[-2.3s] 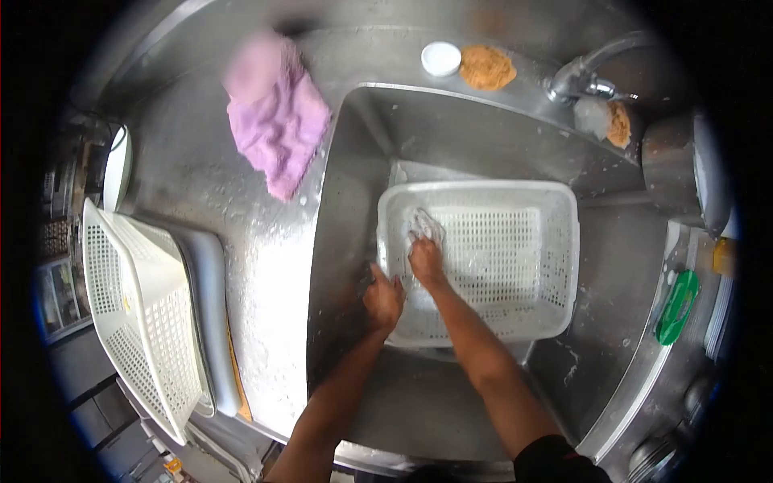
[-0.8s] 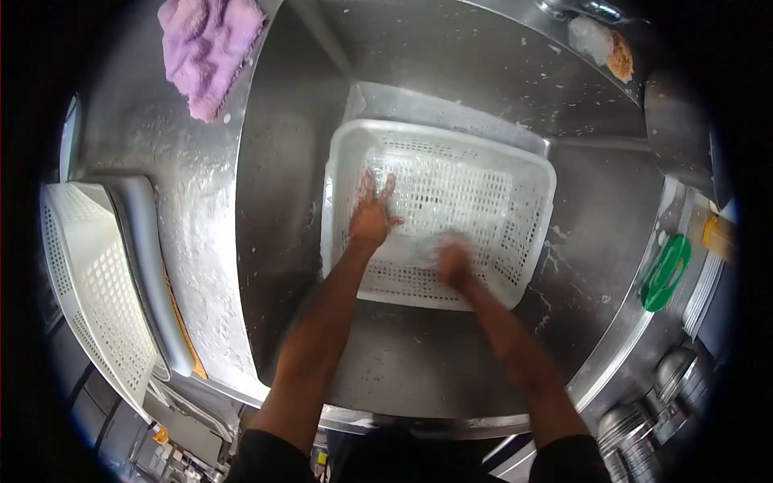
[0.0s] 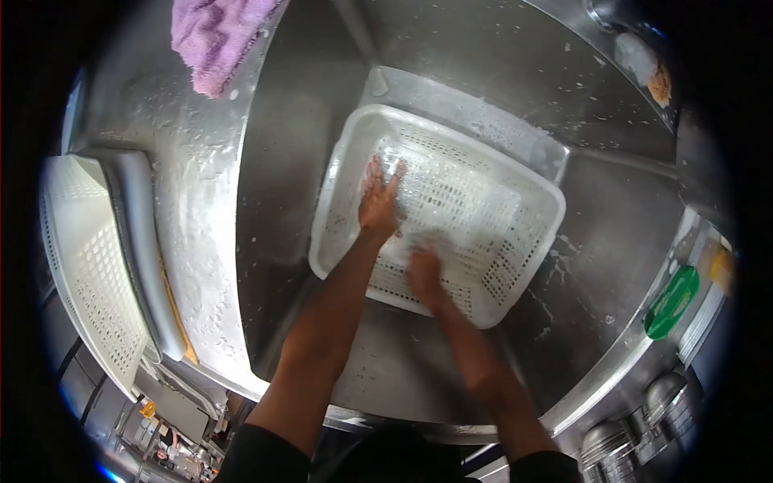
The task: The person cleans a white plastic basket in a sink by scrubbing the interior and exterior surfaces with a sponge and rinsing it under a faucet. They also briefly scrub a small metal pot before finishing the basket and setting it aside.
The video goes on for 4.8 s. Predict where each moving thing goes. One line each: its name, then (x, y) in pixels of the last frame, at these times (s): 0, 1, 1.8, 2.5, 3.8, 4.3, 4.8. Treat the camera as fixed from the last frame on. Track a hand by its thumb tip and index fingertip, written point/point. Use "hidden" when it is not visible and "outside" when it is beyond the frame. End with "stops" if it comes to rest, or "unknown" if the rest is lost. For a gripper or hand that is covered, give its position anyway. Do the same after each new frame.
white perforated plastic basket: (437, 213) (454, 186) (457, 185) stops
pale blue soapy sponge: (429, 246) (515, 151) (469, 144) (467, 137) (390, 134) (352, 104) (377, 214)
left hand: (395, 226)/(401, 164) (423, 217)/(406, 146) (424, 213)/(409, 144) (424, 198)/(411, 141) (432, 200)/(434, 157) (429, 193)/(444, 157) (445, 182)/(464, 154)
right hand: (412, 266)/(411, 264) (490, 173)/(501, 154) (467, 163)/(465, 143) (436, 140)/(458, 139) (382, 158)/(389, 137) (341, 125)/(353, 90) (378, 225)/(381, 203)

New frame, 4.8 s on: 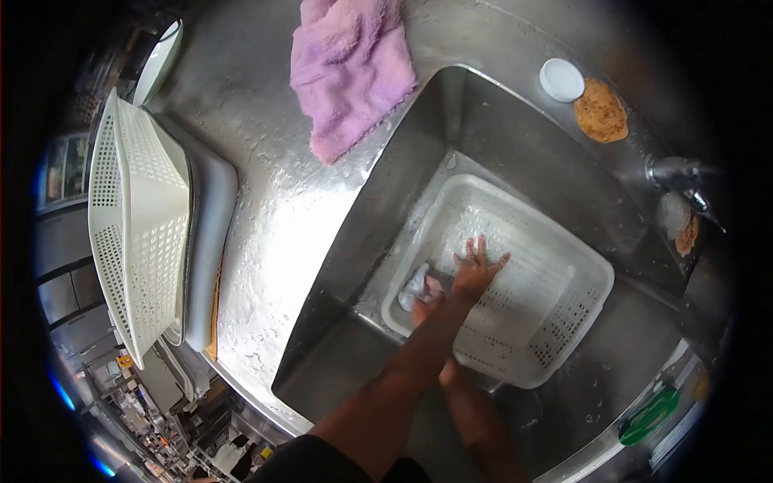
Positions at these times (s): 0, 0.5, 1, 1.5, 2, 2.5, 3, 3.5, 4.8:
white perforated plastic basket: (498, 280) (502, 274) (507, 265) (505, 264) (505, 267) (505, 269) (503, 265) stops
pale blue soapy sponge: (419, 287) (434, 249) (467, 199) (446, 229) (424, 279) (404, 288) (429, 277) (428, 295) (520, 325)
left hand: (484, 274)/(508, 255) (476, 289)/(512, 249) (486, 279)/(526, 235) (496, 253)/(527, 234) (503, 251)/(525, 235) (503, 256)/(528, 236) (502, 249)/(529, 231) (488, 260)/(530, 227) (485, 270)/(512, 231)
right hand: (418, 298)/(425, 278) (427, 266)/(442, 238) (437, 238)/(461, 215) (436, 248)/(448, 229) (417, 295)/(423, 288) (397, 309)/(405, 291) (428, 300)/(440, 281) (431, 319)/(439, 305) (516, 331)/(517, 326)

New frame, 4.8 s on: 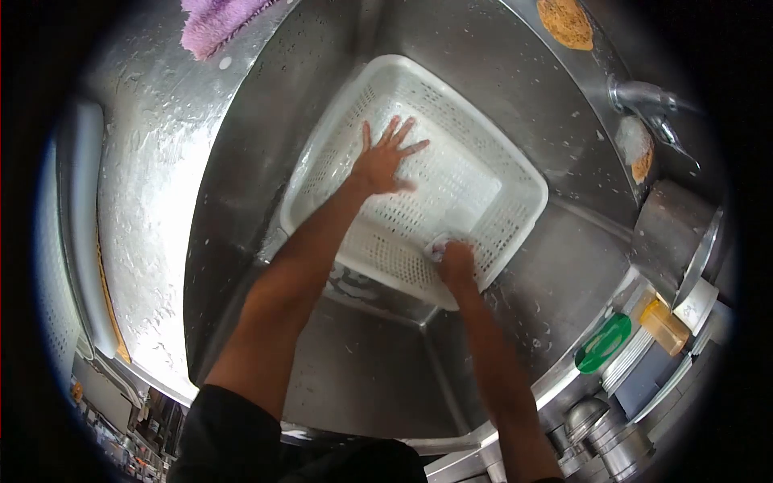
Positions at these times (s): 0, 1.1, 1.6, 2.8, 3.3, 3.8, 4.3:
pale blue soapy sponge: (442, 250) (445, 290) (463, 268) (442, 234) (440, 236) (512, 235) (491, 163)
right hand: (439, 256)/(439, 250) (429, 305)/(431, 298) (453, 277)/(455, 270) (434, 243)/(433, 240) (433, 248)/(433, 247) (500, 246)/(515, 232) (473, 165)/(499, 149)

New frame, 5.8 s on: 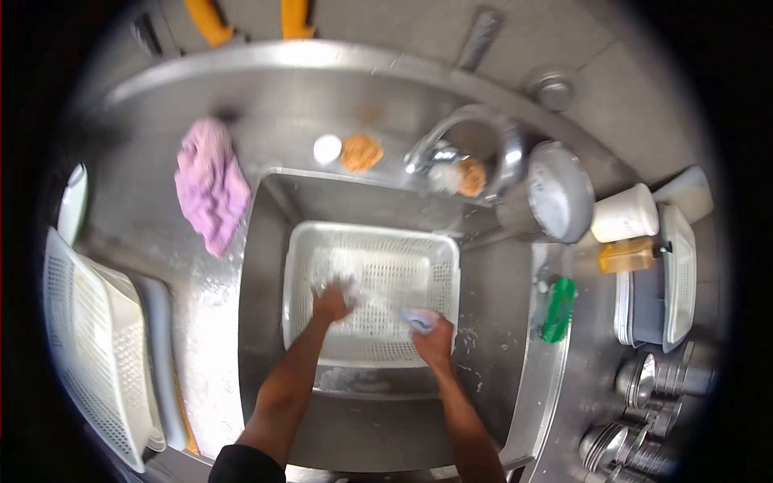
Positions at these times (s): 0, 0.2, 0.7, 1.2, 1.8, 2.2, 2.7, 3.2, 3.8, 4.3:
white perforated plastic basket: (372, 293) (372, 299) (386, 317) (392, 267) (384, 260) (391, 263) (408, 294) (447, 352) (450, 359) (475, 374)
pale blue soapy sponge: (419, 319) (555, 244) (555, 198) stops
left hand: (358, 304)/(349, 279) (366, 378)/(364, 356) (374, 350)/(356, 342) (389, 246)/(379, 227) (407, 258)/(404, 234) (410, 241)/(411, 232) (442, 289)/(434, 265) (480, 366)/(485, 322) (379, 372)/(379, 354) (425, 286)/(395, 251)
right hand: (415, 327)/(418, 310) (571, 258)/(586, 234) (460, 229)/(457, 206) (424, 248)/(414, 240) (370, 203)/(361, 196) (416, 183)/(404, 179) (480, 224)/(451, 203) (412, 253)/(425, 234) (449, 283)/(435, 277) (557, 297)/(523, 317)

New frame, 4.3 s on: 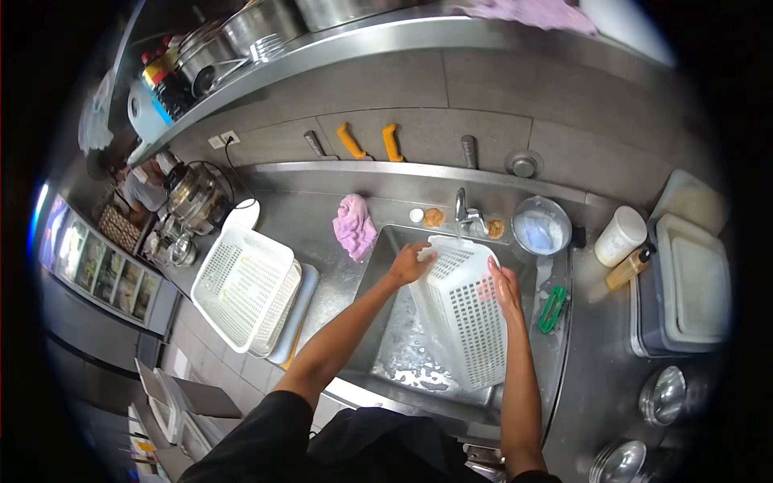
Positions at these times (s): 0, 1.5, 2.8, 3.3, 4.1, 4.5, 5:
white perforated plastic basket: (463, 309) (458, 292) (467, 280) (443, 280) (472, 293) (456, 297) (465, 304)
left hand: (438, 258)/(431, 248) (477, 223)/(476, 224) (446, 241)/(445, 235) (470, 230)/(467, 218) (435, 213)/(442, 220) (466, 213)/(470, 221) (473, 252)/(471, 242)
right hand: (490, 258)/(481, 274) (461, 307)/(468, 289) (438, 213)/(435, 225) (476, 244)/(485, 248) (551, 347)/(546, 330) (518, 338)/(512, 340) (525, 285)/(513, 291)

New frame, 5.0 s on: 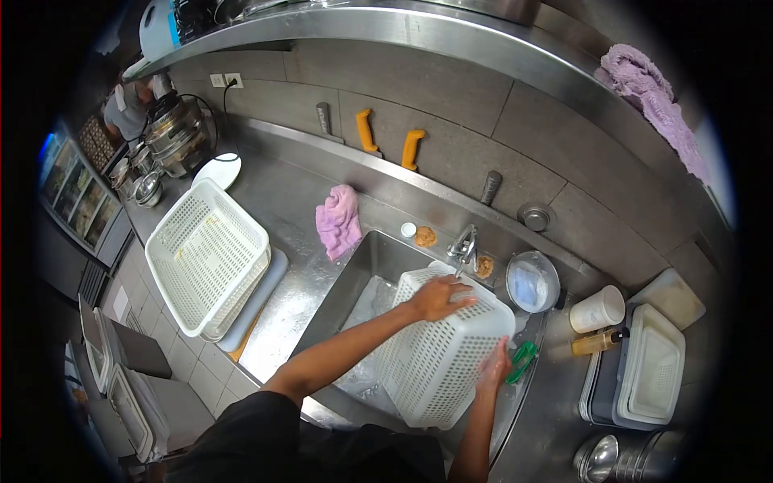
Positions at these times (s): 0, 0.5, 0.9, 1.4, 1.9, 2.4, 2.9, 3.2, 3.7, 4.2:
white perforated plastic basket: (444, 345) (465, 329) (454, 336) (450, 344) (452, 352) (462, 354) (413, 351) (402, 344) (440, 320) (456, 346)
left hand: (470, 300)/(467, 285) (456, 258)/(457, 259) (460, 263)/(452, 260) (482, 278)/(477, 285) (470, 284)/(470, 274) (452, 275)/(454, 280) (428, 273)/(414, 278) (425, 273)/(404, 281) (444, 272)/(442, 249) (395, 279)/(391, 289)
right hand: (507, 340)/(493, 343) (509, 380)/(495, 365) (508, 386)/(496, 374) (512, 406)/(490, 388) (514, 386)/(497, 392) (511, 436)/(516, 414) (485, 381)/(476, 381) (468, 282)/(462, 285) (482, 351)/(474, 358) (509, 408)/(501, 396)

